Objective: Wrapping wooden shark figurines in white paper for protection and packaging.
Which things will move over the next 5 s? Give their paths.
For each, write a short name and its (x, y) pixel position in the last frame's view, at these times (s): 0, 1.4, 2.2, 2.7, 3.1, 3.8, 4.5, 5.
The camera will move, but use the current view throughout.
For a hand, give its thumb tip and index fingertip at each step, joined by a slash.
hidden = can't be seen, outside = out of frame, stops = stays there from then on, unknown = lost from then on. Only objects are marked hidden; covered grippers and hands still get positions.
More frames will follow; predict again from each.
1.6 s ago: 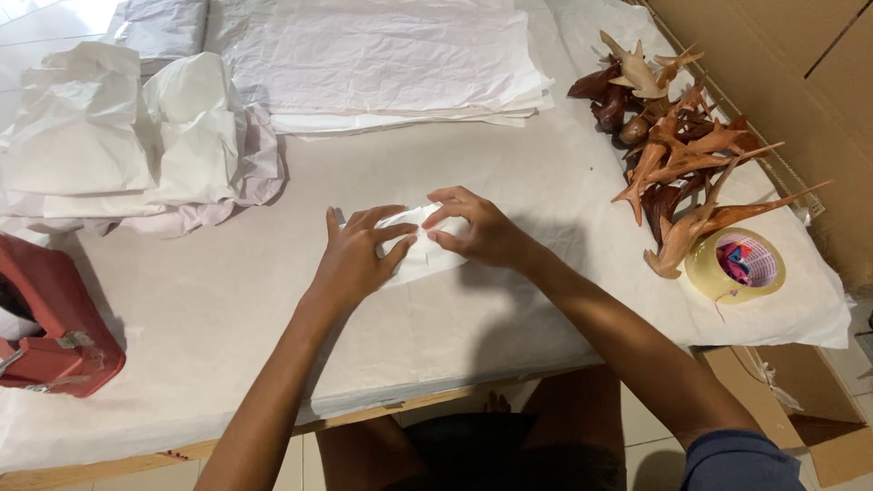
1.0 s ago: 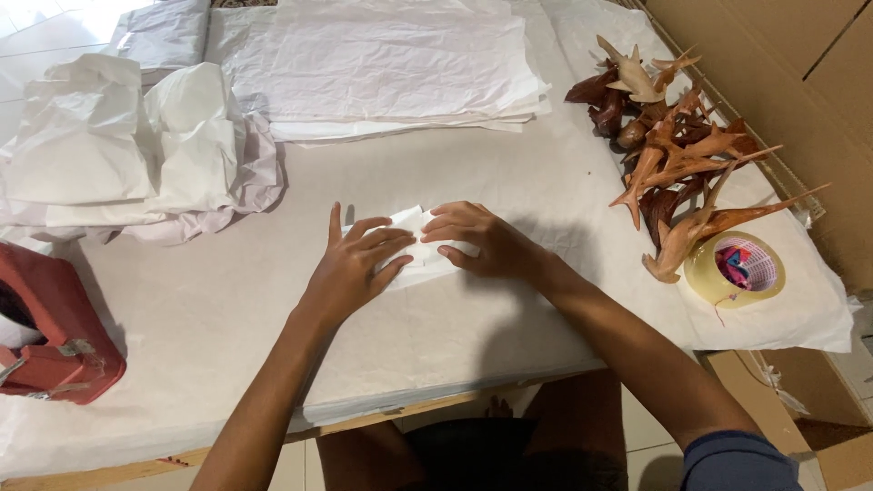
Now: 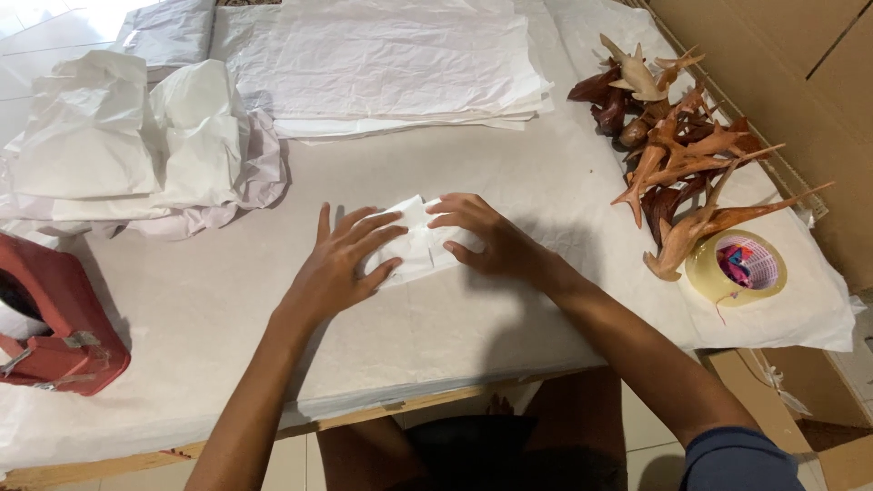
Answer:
white paper-wrapped bundle: (419, 241) (323, 176) (196, 115) (182, 109) (178, 116) (176, 115) (160, 125) (160, 125)
left hand: (401, 262)/(410, 231) (286, 213)/(273, 213) (183, 147)/(202, 176) (168, 168)/(170, 191) (97, 123)/(53, 109) (78, 114)/(49, 111) (323, 229)/(318, 201) (329, 235)/(325, 215)
right hand: (445, 244)/(433, 230) (357, 135)/(352, 101) (173, 102)/(200, 78) (163, 125)/(180, 71) (162, 126)/(205, 83) (150, 114)/(199, 88) (426, 106)/(426, 109) (430, 119)/(426, 113)

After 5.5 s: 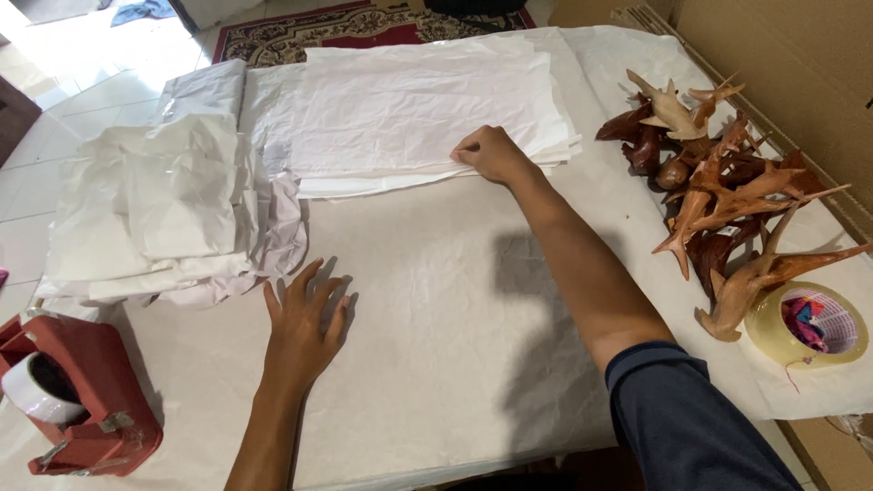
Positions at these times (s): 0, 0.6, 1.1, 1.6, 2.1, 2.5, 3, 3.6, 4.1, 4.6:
white wrapping paper sheet: (428, 109) (432, 104) (423, 83) (464, 171) (472, 277) (470, 287) (472, 302) (473, 306) (476, 305) (467, 312)
left hand: (350, 299)/(347, 280) (354, 297)/(350, 282) (347, 300)/(348, 280) (347, 300)/(371, 294) (419, 386)/(426, 367) (340, 410)/(367, 381) (315, 444)/(359, 410) (356, 439)/(376, 398) (383, 426)/(425, 398) (382, 470)/(428, 413)
right hand: (458, 157)/(454, 155) (476, 136)/(479, 136) (490, 105)/(485, 112) (516, 270)/(509, 269) (569, 373)/(550, 362) (632, 368)/(611, 345) (694, 376)/(631, 348) (635, 384)/(619, 355) (590, 386)/(563, 369) (574, 413)/(539, 389)

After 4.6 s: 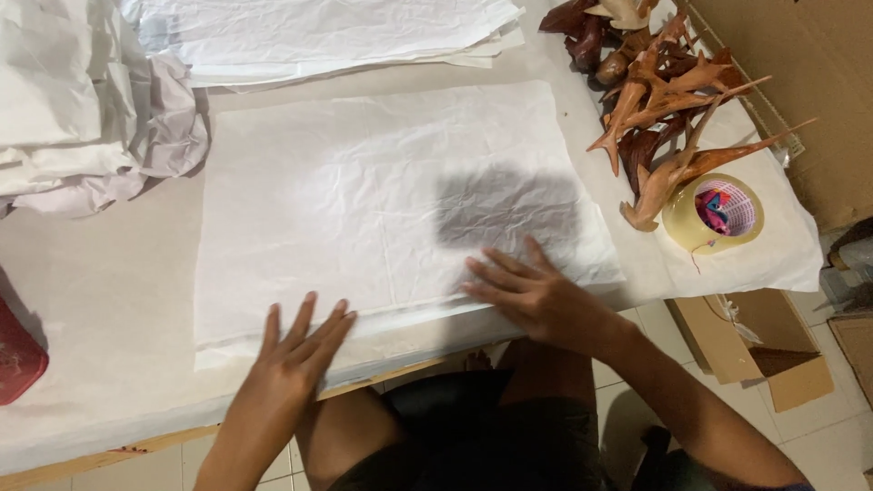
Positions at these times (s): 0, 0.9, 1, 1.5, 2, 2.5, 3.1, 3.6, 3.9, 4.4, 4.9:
left hand: (309, 374)/(352, 313) (231, 368)/(254, 342) (238, 361)/(251, 343) (224, 366)/(231, 363) (231, 356)/(233, 351) (229, 370)/(229, 359) (240, 376)/(240, 368) (201, 375)/(190, 331) (329, 239)/(316, 199) (374, 208)/(366, 169) (376, 218)/(365, 173)
right hand: (499, 306)/(466, 285) (554, 294)/(532, 272) (554, 294)/(531, 273) (558, 299)/(534, 276) (556, 301)/(535, 278) (555, 295)/(547, 277) (373, 262)/(361, 209) (447, 226)/(463, 170) (448, 236)/(468, 183) (383, 184)/(381, 146) (504, 156)/(500, 125)

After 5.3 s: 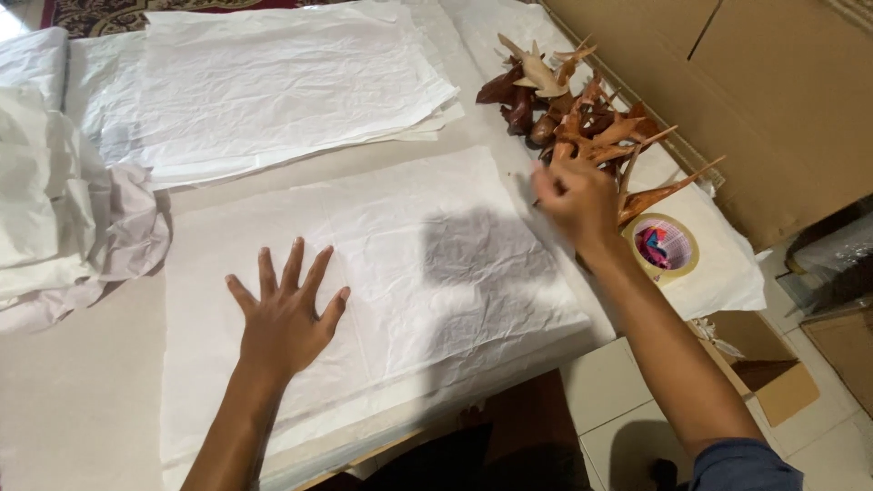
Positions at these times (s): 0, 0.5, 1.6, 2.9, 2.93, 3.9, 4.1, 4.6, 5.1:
long-tailed orange wooden hammerhead shark: (610, 153) (607, 154) (643, 126) (648, 124) (650, 121) (621, 133) stops
reddish-brown wooden hammerhead shark: (569, 132) (569, 132) (569, 132) (569, 132) (569, 132) (569, 132) (569, 132) (569, 132) (537, 167)
left hand: (344, 295)/(332, 253) (341, 298)/(325, 248) (327, 290)/(314, 251) stops
right hand: (534, 169)/(549, 189) (577, 154)/(572, 146) (675, 127)/(676, 124) (701, 128)/(701, 130) (706, 127)/(702, 134) (630, 162)/(634, 150) (631, 163)/(635, 151) (610, 166)/(610, 155) (519, 171)/(557, 149)

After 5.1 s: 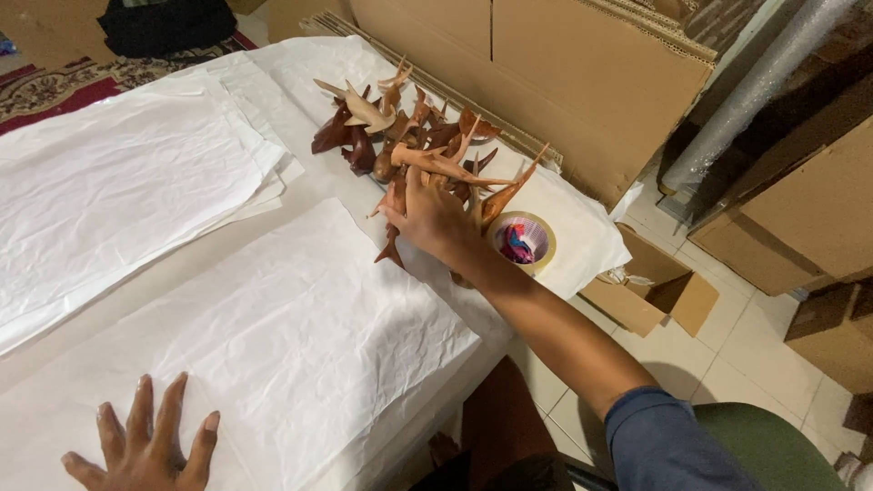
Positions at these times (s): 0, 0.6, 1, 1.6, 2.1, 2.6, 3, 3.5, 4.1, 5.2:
reddish-brown wooden hammerhead shark: (396, 202) (410, 193) (431, 186) (438, 166) (439, 172) (436, 176) (438, 173) (482, 127) (418, 204) (425, 229)
right hand: (383, 209)/(412, 176) (394, 188)/(412, 180) (445, 203)/(441, 178) (456, 194)/(446, 157) (458, 198)/(455, 163) (464, 195)/(460, 169) (467, 189)/(464, 165) (488, 156)/(503, 128) (441, 210)/(432, 199) (367, 116)/(377, 117)

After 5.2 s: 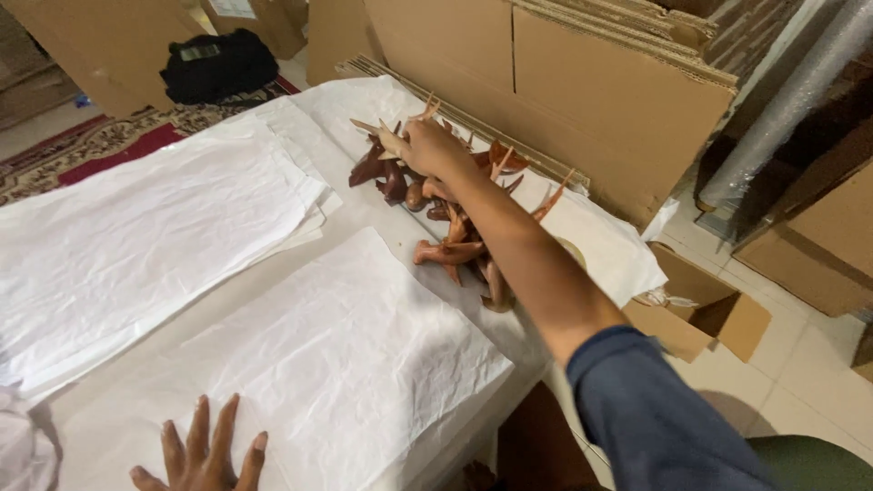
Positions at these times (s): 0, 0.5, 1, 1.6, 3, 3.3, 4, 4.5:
pale cream wooden shark: (393, 142) (389, 141) (401, 109) (472, 252) (527, 234) (499, 278) (488, 306) (417, 320)
left hand: (260, 441)/(232, 398) (263, 437)/(233, 402) (264, 441)/(234, 399) (264, 436)/(235, 398) (268, 444)/(237, 398) (410, 378)/(388, 321) (421, 343)/(417, 316) (357, 314)/(318, 295)
right hand: (400, 150)/(409, 150) (396, 156)/(400, 150) (418, 129)/(415, 113) (496, 263)/(492, 241) (551, 232)/(551, 203) (514, 276)/(527, 244) (530, 287)/(519, 271) (456, 311)/(452, 303)

